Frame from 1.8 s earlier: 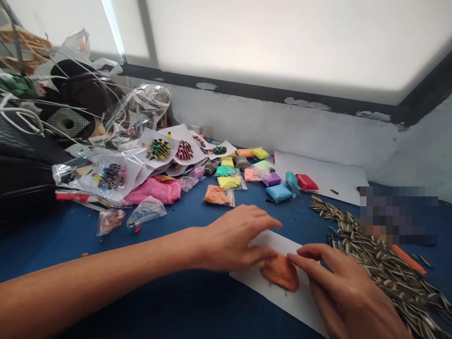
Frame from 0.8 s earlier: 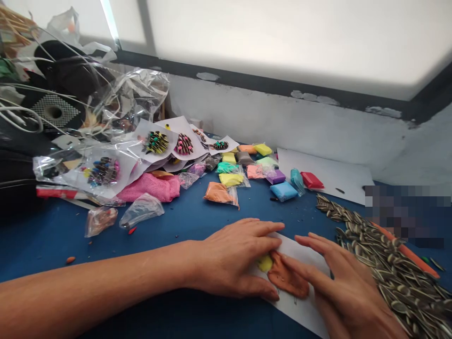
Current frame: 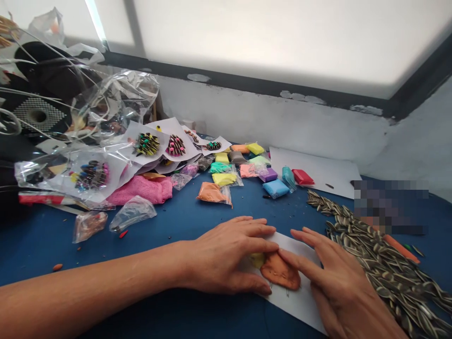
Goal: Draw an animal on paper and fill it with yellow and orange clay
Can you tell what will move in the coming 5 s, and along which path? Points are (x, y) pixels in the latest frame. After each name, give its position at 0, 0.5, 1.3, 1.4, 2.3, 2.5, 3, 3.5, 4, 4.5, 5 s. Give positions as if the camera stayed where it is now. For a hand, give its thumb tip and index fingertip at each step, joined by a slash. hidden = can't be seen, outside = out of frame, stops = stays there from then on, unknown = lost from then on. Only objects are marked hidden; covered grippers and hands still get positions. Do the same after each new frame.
left hand: (274, 301)/(283, 252) (272, 301)/(284, 251) (275, 301)/(287, 255) (275, 301)/(286, 255) (271, 298)/(277, 240) (269, 298)/(273, 251) (262, 292)/(266, 245) (263, 294)/(267, 246) (262, 292)/(270, 251) (263, 294)/(269, 247) (263, 293)/(267, 251)
right hand: (318, 269)/(284, 251) (334, 284)/(292, 258) (339, 309)/(301, 268) (336, 313)/(297, 270) unknown

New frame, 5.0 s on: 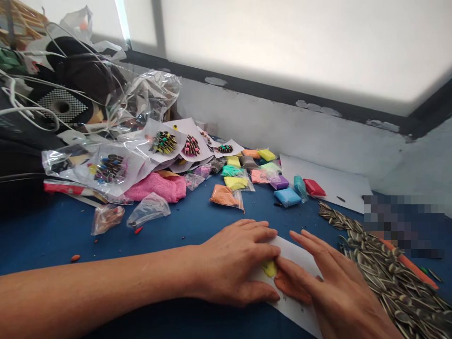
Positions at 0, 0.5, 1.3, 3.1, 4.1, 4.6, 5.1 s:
right hand: (299, 283)/(278, 259) (306, 284)/(281, 259) (317, 289)/(286, 264) (302, 300)/(275, 274) (317, 291)/(286, 261) (317, 287)/(287, 260) (309, 285)/(288, 257)

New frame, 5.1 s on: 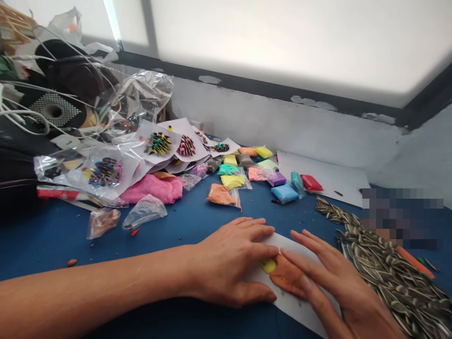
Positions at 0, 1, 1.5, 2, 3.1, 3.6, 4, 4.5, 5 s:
left hand: (275, 306)/(280, 258) (275, 305)/(285, 255) (278, 306)/(282, 249) (280, 303)/(288, 252) (279, 309)/(287, 253) (278, 307)/(290, 259) stops
right hand: (306, 280)/(284, 253) (306, 293)/(281, 266) (301, 299)/(285, 270) (294, 293)/(287, 262) (297, 281)/(292, 268) (298, 278)/(294, 281) (308, 280)/(298, 265) (296, 276)/(293, 282) (317, 278)/(307, 281)

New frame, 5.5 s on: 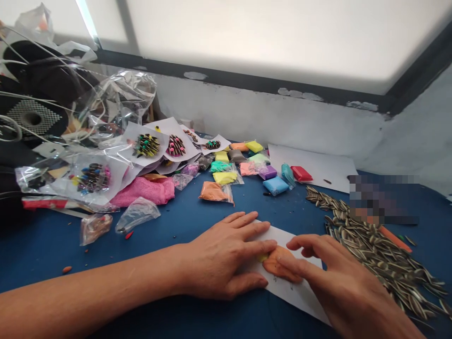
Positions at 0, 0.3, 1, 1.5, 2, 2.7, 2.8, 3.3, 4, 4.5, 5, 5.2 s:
left hand: (267, 291)/(279, 246) (268, 290)/(281, 248) (267, 291)/(281, 249) (267, 291)/(280, 249) (268, 291)/(281, 248) (269, 291)/(281, 241) (269, 290)/(281, 243) (264, 289)/(281, 237) (283, 300)/(293, 241) (284, 301)/(293, 249) (283, 301)/(292, 244) (283, 303)/(291, 245)
right hand: (306, 271)/(276, 260) (309, 270)/(278, 264) (291, 267)/(286, 275) (297, 267)/(283, 264) (304, 263)/(302, 274) (314, 259)/(304, 255) (313, 264)/(302, 260) (303, 265)/(295, 269) (309, 267)/(303, 277) (319, 255)/(317, 256) (340, 246)/(320, 248) (319, 259)/(309, 253)

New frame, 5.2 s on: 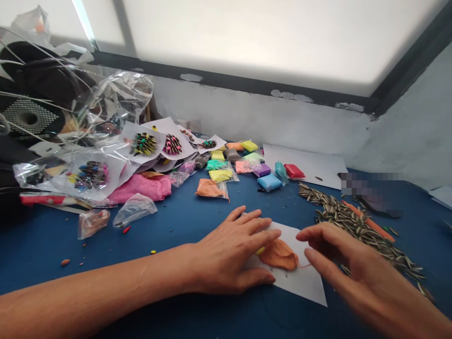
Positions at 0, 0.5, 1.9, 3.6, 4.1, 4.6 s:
small plastic bag of orange clay: (211, 188) (211, 188) (211, 188) (230, 184) (294, 209) (289, 223)
left hand: (274, 288)/(282, 235) (273, 286)/(281, 234) (277, 290)/(283, 233) (229, 193)/(238, 174) (299, 228)/(304, 198) (297, 225)/(307, 216)
right hand: (307, 246)/(298, 242) (301, 253)/(290, 248) (307, 243)/(300, 244) (299, 240)/(291, 240) (315, 226)/(312, 245) (329, 222)/(313, 223)

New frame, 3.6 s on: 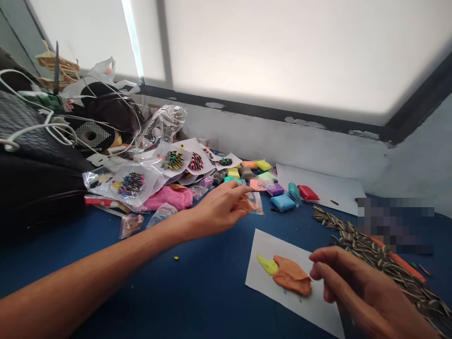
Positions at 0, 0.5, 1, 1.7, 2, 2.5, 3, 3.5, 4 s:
small plastic bag of orange clay: (246, 202) (308, 231) (303, 244) (316, 249) (317, 247) (317, 249) (316, 250) (318, 250) (336, 247)
left hand: (245, 210)/(254, 194) (312, 251)/(316, 222) (310, 248)/(320, 240) (319, 249)/(338, 246) (316, 245)/(339, 245) (312, 245)/(339, 248) (325, 256)/(339, 258) (319, 248)/(344, 240) (353, 273)/(336, 266)
right hand: (312, 263)/(305, 263) (328, 251)/(326, 270) (341, 248)/(327, 248) (326, 253)/(312, 264) (325, 254)/(318, 261) (324, 254)/(324, 272) (323, 256)/(324, 278) (328, 251)/(326, 267) (345, 248)/(349, 277)

